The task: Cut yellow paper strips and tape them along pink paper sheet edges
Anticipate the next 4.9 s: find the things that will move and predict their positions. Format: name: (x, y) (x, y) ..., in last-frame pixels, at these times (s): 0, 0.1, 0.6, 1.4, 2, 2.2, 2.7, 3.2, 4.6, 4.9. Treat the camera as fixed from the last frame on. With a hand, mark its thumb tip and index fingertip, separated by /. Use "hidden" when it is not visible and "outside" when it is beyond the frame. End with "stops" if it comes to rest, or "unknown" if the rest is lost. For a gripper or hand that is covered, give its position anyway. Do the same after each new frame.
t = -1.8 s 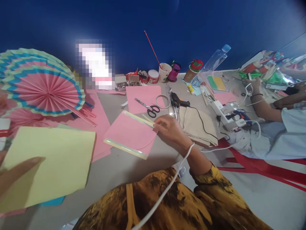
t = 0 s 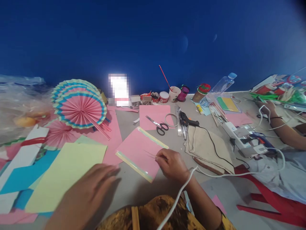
pink paper sheet with yellow edges: (142, 153) (142, 155) (143, 155) (148, 161) (148, 164) (151, 164) stops
yellow paper strip: (151, 155) (149, 158) (157, 164) (156, 149) (166, 149) (172, 142) (143, 146) (141, 143) (141, 143) (141, 141)
left hand: (122, 175)/(124, 167) (134, 170)/(136, 162) (142, 169)/(140, 169) (151, 169)/(153, 160) (141, 172)/(146, 162) (148, 171)/(150, 160) (132, 148)/(132, 155) (136, 153)/(139, 149) (134, 153)/(140, 144) (135, 152)/(139, 153)
right hand: (157, 158)/(156, 163) (157, 160)/(157, 165) (163, 163)/(164, 168) (160, 147)/(160, 152) (169, 156)/(169, 160) (176, 149)/(175, 153) (150, 146)/(151, 151) (147, 146)/(152, 149) (148, 145)/(153, 148) (149, 143)/(152, 147)

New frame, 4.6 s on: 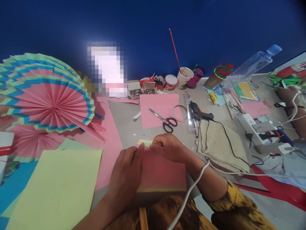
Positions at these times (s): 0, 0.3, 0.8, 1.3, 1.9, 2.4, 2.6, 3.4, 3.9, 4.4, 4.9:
left hand: (137, 157)/(144, 147) (138, 157)/(143, 157) (138, 157)/(143, 153) (139, 158)/(142, 148) (139, 157)/(142, 146) (139, 157)/(143, 141) (138, 157)/(143, 140) (139, 157)/(141, 145) (138, 158)/(143, 142) (137, 158)/(144, 146) (138, 157)/(144, 149)

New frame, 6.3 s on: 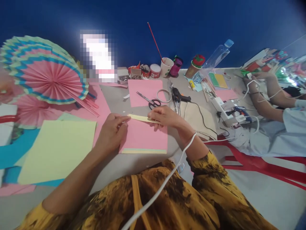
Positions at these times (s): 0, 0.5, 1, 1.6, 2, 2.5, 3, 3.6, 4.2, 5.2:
pink paper sheet with yellow edges: (144, 135) (144, 135) (144, 135) (144, 135) (144, 135) (142, 142) (142, 137) (145, 128) (146, 127) (143, 135)
yellow paper strip: (141, 118) (131, 118) (130, 121) (122, 123) (116, 124) (108, 126) (105, 122) (104, 129) (110, 141) (121, 143)
black-handled scissors: (150, 102) (150, 102) (150, 102) (150, 102) (150, 102) (149, 102) (147, 111) (140, 134) (140, 134) (126, 111)
left hand: (126, 123)/(130, 119) (126, 121)/(123, 115) (125, 121)/(124, 126) (121, 127)/(122, 126) unknown
right hand: (146, 115)/(150, 120) (140, 126)/(139, 125) (117, 140)/(116, 141) (108, 127)/(103, 131) (82, 144)/(86, 142) (154, 106)/(156, 104) (151, 120)/(150, 119) (148, 142)/(150, 140) (146, 141)/(149, 140) (135, 115)/(134, 110)

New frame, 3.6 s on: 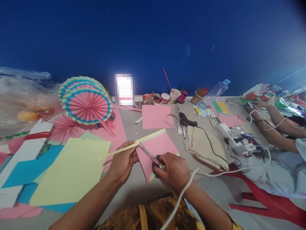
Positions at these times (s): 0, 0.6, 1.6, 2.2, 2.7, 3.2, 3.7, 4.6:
pink paper sheet with yellow edges: (157, 151) (157, 149) (154, 156) (157, 153) (158, 154) (158, 156) (156, 160) (150, 157)
yellow paper strip: (122, 149) (126, 163) (134, 166) (133, 166) (132, 166) (131, 167) (131, 168) (125, 183)
black-handled scissors: (151, 157) (151, 157) (142, 133) (156, 116) stops
left hand: (141, 143)/(136, 147) (141, 143)/(137, 148) (142, 145)/(140, 146) (141, 142)/(138, 145) (140, 142)/(136, 144) (143, 142)/(139, 143) (139, 140)/(138, 144) (131, 138)/(128, 140)
right hand: (158, 166)/(160, 163) (156, 165)/(159, 164) (148, 137)/(147, 132) (160, 121)/(160, 117) (158, 122)/(159, 120) (159, 118)/(157, 118) (145, 138)/(147, 142) (158, 132)/(160, 135)

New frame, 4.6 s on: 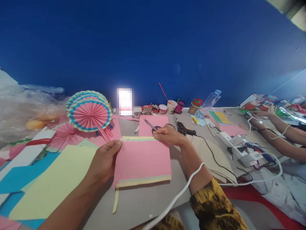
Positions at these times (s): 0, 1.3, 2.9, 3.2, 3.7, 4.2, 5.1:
pink paper sheet with yellow edges: (142, 161) (143, 141) (134, 144) (144, 159) (139, 152) (148, 134) (149, 139)
left hand: (126, 142)/(124, 147) (130, 143)/(124, 149) (124, 146)/(115, 135) (130, 150)/(123, 138) (129, 146)/(121, 138) (121, 148)/(118, 152) (130, 170)/(128, 179)
right hand: (154, 138)/(157, 142) (156, 131)/(159, 131) unknown

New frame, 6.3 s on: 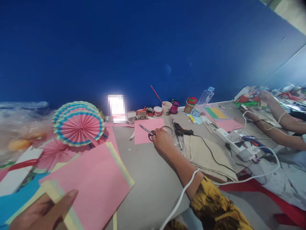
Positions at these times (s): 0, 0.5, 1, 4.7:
pink paper sheet with yellow edges: hidden (121, 170) (125, 164) (115, 180)

